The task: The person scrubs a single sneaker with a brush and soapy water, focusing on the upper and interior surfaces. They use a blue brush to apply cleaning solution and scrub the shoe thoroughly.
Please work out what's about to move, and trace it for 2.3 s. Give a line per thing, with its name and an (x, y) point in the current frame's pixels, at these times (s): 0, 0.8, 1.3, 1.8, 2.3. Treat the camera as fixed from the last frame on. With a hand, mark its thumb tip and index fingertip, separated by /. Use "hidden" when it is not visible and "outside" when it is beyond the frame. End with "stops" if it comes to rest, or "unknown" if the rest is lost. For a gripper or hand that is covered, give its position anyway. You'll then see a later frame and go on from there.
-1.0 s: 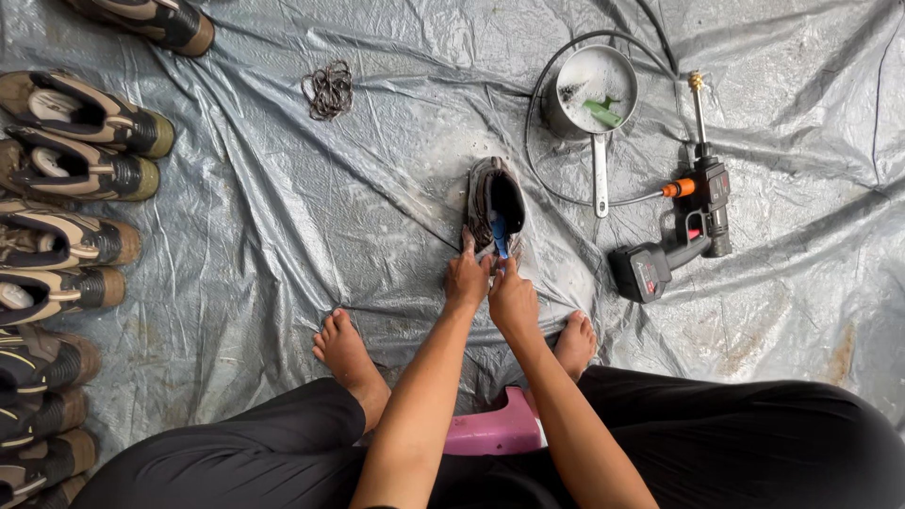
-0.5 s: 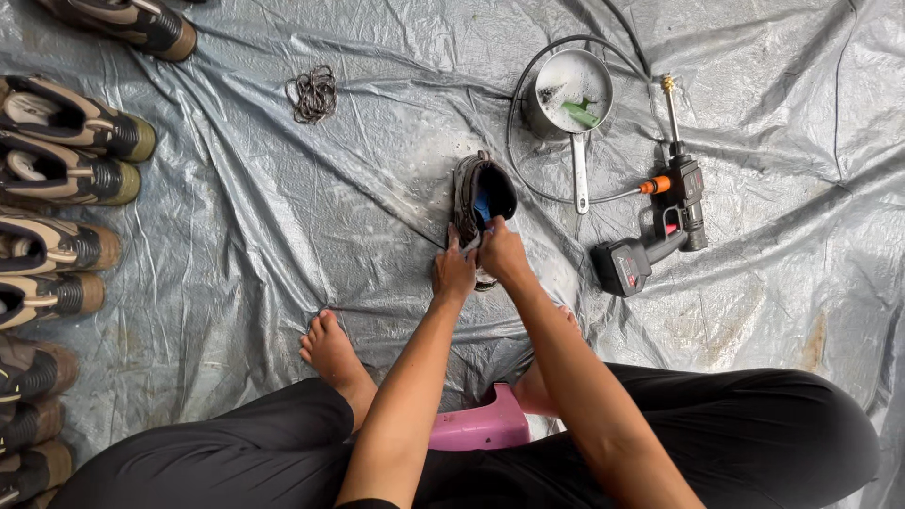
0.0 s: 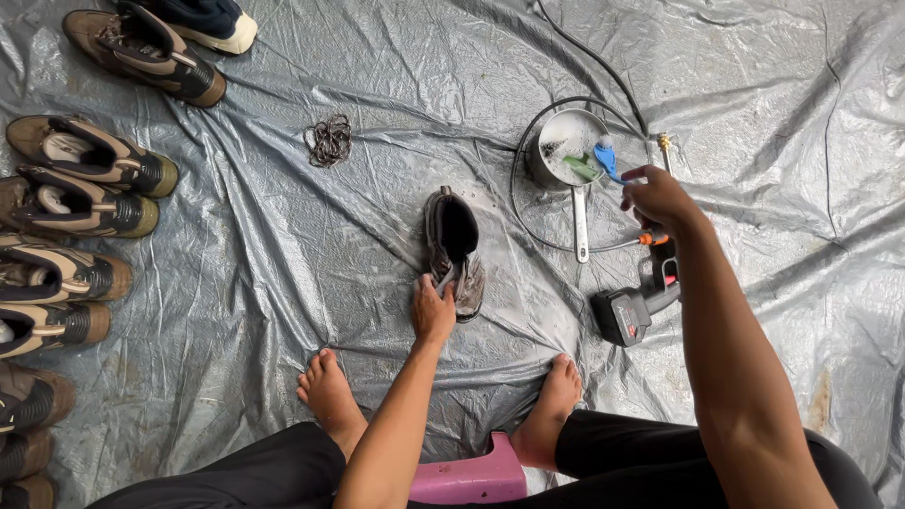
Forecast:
blue scrub brush: (608, 161) (461, 259) (452, 244) (452, 242) (456, 264)
right hand: (626, 199)/(626, 185) (475, 293)/(474, 284) (464, 267)/(462, 267) (462, 275)/(460, 273) (465, 303)/(464, 299)

